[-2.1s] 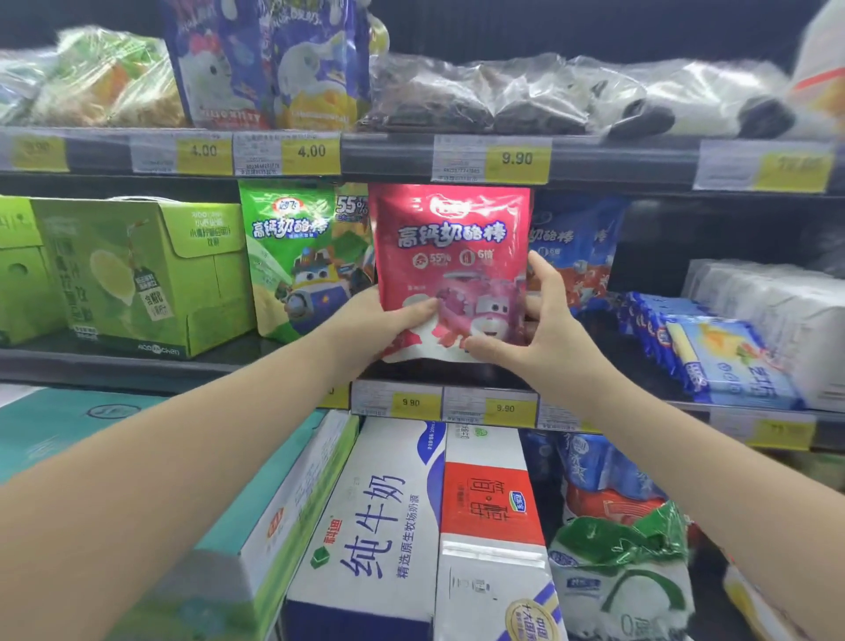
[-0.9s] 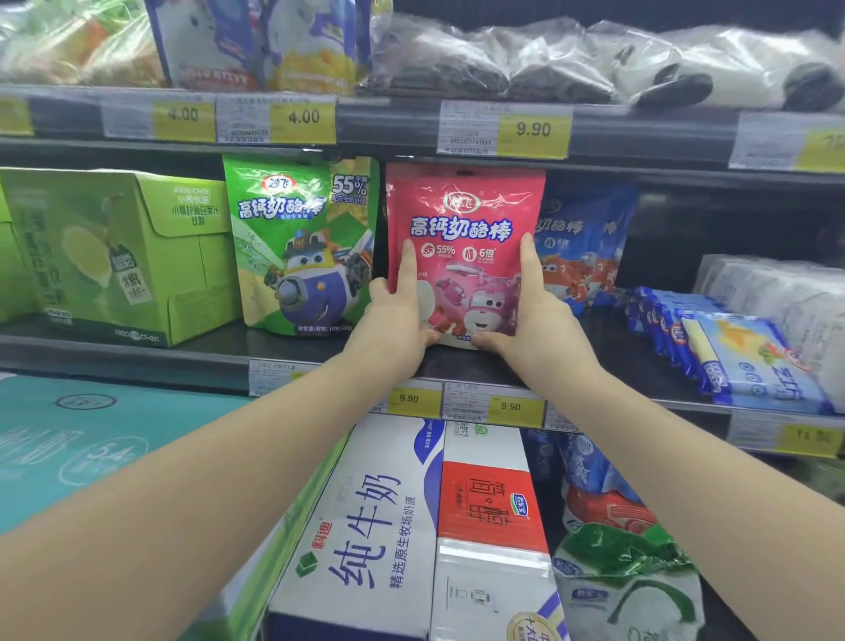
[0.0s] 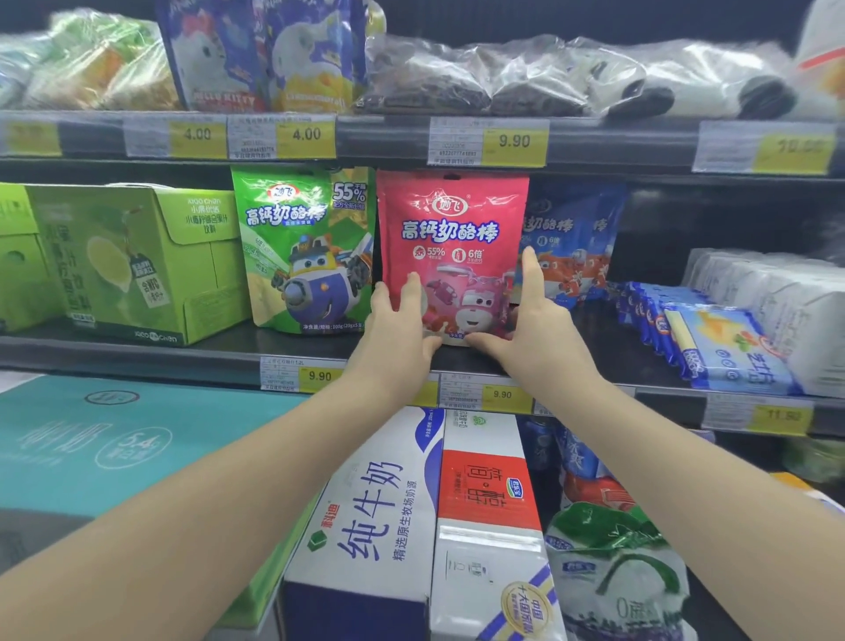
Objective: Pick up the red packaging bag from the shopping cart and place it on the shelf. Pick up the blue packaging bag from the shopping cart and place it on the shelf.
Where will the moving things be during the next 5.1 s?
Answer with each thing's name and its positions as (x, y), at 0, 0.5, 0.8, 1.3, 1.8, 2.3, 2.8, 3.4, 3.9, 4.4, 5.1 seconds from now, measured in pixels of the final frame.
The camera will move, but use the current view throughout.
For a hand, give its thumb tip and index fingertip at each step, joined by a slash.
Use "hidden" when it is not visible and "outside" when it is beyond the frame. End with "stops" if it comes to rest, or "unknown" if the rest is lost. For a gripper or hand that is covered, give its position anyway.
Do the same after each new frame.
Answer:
red cheese stick pouch: (450, 255) (444, 296) stops
left hand: (437, 333)/(409, 271) (388, 359)/(389, 296) (265, 190)/(283, 140) unknown
right hand: (468, 333)/(534, 246) (470, 380)/(456, 313) (386, 277)/(365, 188) unknown

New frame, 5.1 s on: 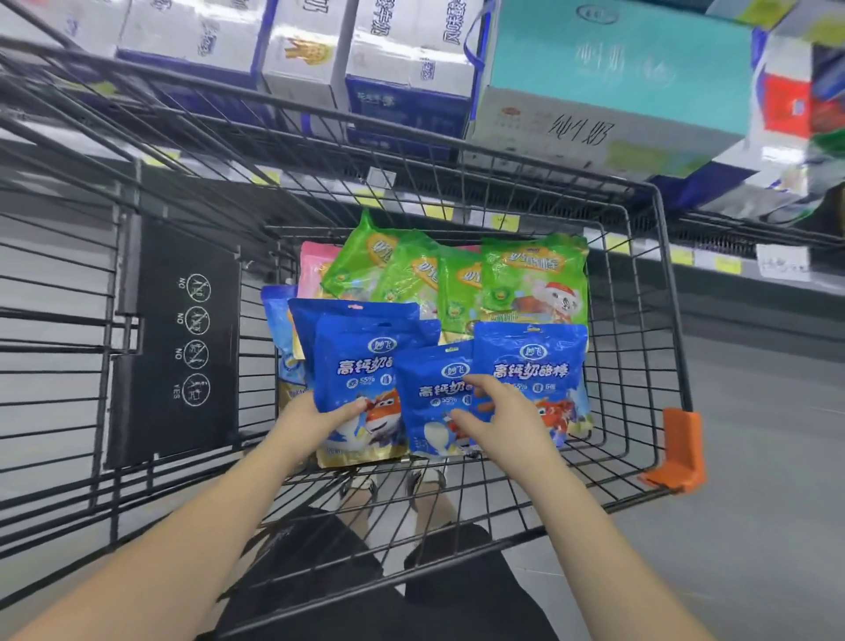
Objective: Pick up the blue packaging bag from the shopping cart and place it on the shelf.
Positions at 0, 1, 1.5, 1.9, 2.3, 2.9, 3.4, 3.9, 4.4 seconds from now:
blue cheese stick pouch: (370, 385) (361, 365) (357, 358) (334, 305) (304, 238) (787, 311) outside outside outside
blue cheese stick pouch: (531, 379) (513, 387) (497, 384) (553, 308) (622, 292) outside outside outside outside
left hand: (367, 403)/(355, 393) (363, 381)/(353, 373) (355, 378)/(348, 371) (318, 339)/(329, 318) (211, 223)/(298, 239) outside/(743, 321) unknown
right hand: (453, 408)/(463, 373) (519, 407)/(554, 409) (512, 398)/(516, 397) (566, 333)/(555, 327) (645, 334)/(630, 313) outside outside outside outside

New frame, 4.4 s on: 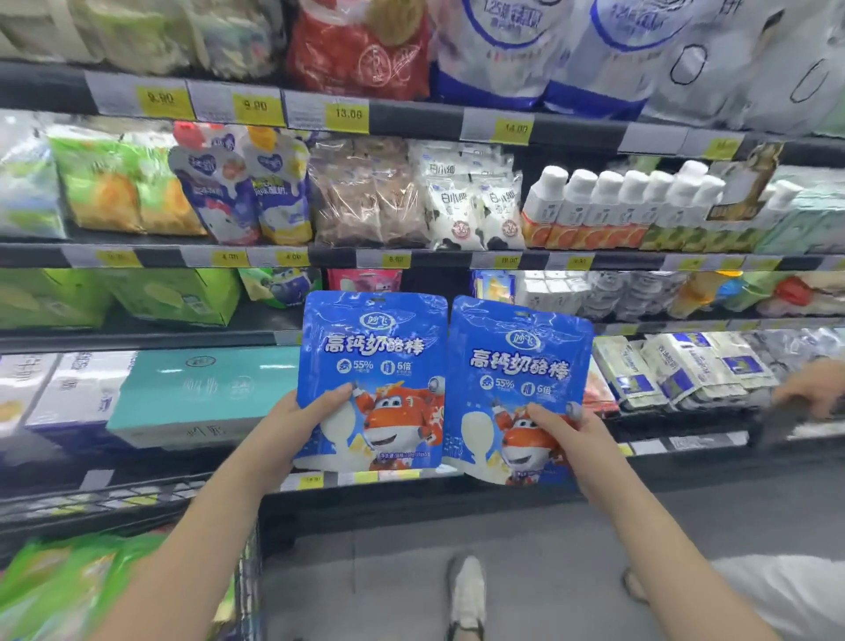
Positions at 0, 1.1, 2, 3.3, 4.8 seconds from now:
blue cheese stick pouch: (372, 382) (392, 324) (364, 320) (362, 318) (371, 329)
blue cheese stick pouch: (516, 391) (491, 323) (455, 323) (450, 268) (437, 218)
left hand: (355, 386)/(357, 389) (384, 344)/(371, 344) (352, 337)/(360, 328) (352, 328)/(365, 327) (363, 355)/(365, 325)
right hand: (521, 407)/(524, 401) (501, 339)/(494, 333) (464, 344)/(459, 327) (450, 282)/(452, 269) (435, 239)/(446, 234)

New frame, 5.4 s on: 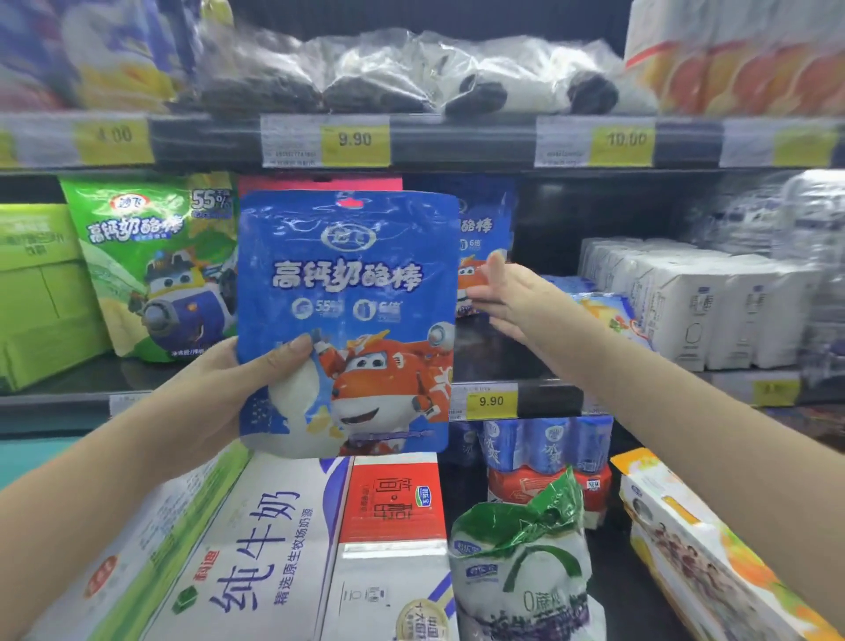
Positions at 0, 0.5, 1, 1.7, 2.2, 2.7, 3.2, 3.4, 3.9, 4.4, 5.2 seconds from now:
blue cheese stick pouch: (347, 321) (491, 276) (498, 270) (473, 250) (467, 248) (473, 248) (464, 291) stops
left hand: (321, 344)/(340, 344) (482, 287)/(459, 273) (486, 333)/(440, 231) (457, 310)/(430, 235) (453, 301)/(414, 240) (471, 329)/(438, 253) (431, 341)/(441, 249) (311, 280)/(341, 194) unknown
right hand: (483, 252)/(471, 271) (520, 334)/(549, 271) (509, 340)/(562, 220) (481, 310)/(524, 214) (500, 312)/(519, 227) (483, 320)/(519, 232) (512, 350)/(502, 270) (531, 351)/(473, 245) unknown

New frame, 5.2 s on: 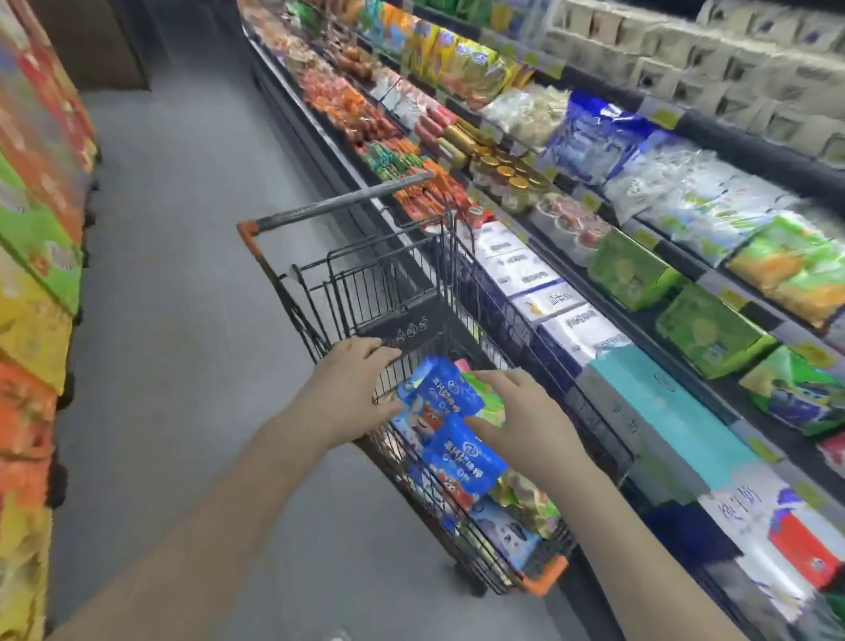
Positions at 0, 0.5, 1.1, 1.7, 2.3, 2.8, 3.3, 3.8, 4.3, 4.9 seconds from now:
blue cheese stick pouch: (437, 399) (437, 399) (437, 399) (437, 399) (437, 399) (437, 399) (441, 404) (437, 412) (455, 362) (517, 339)
blue cheese stick pouch: (458, 469) (458, 469) (458, 469) (458, 469) (454, 475) (450, 494) (451, 485) (485, 487) (512, 463) (583, 455)
left hand: (406, 404)/(399, 343) (400, 362)/(405, 313) (472, 343)/(490, 313) (470, 365)/(494, 346) (439, 404)/(451, 389) (430, 404)/(439, 390) (428, 397)/(430, 380) (429, 406)/(430, 401) (445, 360)/(448, 360) (510, 323)/(510, 328)
right hand: (468, 414)/(476, 371) (437, 380)/(456, 348) (507, 365)/(536, 347) (480, 396)/(516, 396) (456, 451)/(488, 469) (447, 473)/(466, 485) (455, 463)/(462, 468) (483, 460)/(487, 466) (508, 432)/(512, 444) (573, 416)/(578, 431)

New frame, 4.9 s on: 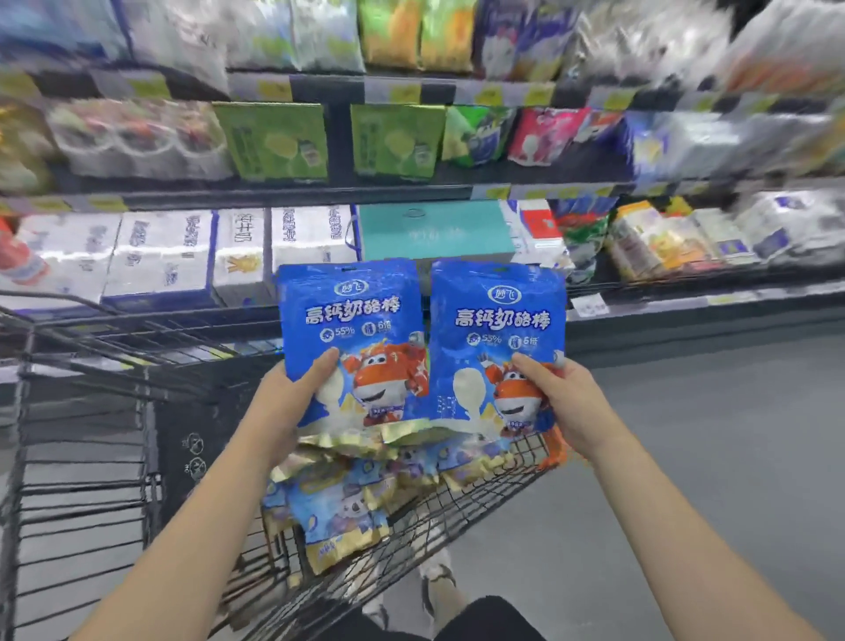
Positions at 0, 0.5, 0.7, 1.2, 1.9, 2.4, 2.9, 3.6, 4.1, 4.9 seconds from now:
blue cheese stick pouch: (354, 348) (562, 351) (620, 348) (729, 290) (662, 147) (671, 142) (622, 159) (573, 176) (569, 162) (564, 156)
blue cheese stick pouch: (496, 349) (685, 367) (768, 365) (822, 300) (722, 165) (705, 156) (675, 161) (640, 180) (630, 172) (638, 136)
left hand: (335, 349)/(335, 350) (570, 376)/(515, 343) (607, 358)/(580, 342) (722, 301)/(676, 284) (663, 155)/(620, 166) (665, 157)/(640, 160) (614, 170)/(604, 165) (564, 188)/(569, 181) (563, 174)/(566, 167) (560, 169)/(561, 160)
right hand: (513, 358)/(508, 354) (721, 387)/(710, 379) (811, 386)/(797, 378) outside/(842, 309) (754, 168)/(732, 168) (741, 154)/(706, 165) (699, 166)/(675, 169) (647, 190)/(638, 182) (637, 183)/(630, 173) (639, 147)/(635, 131)

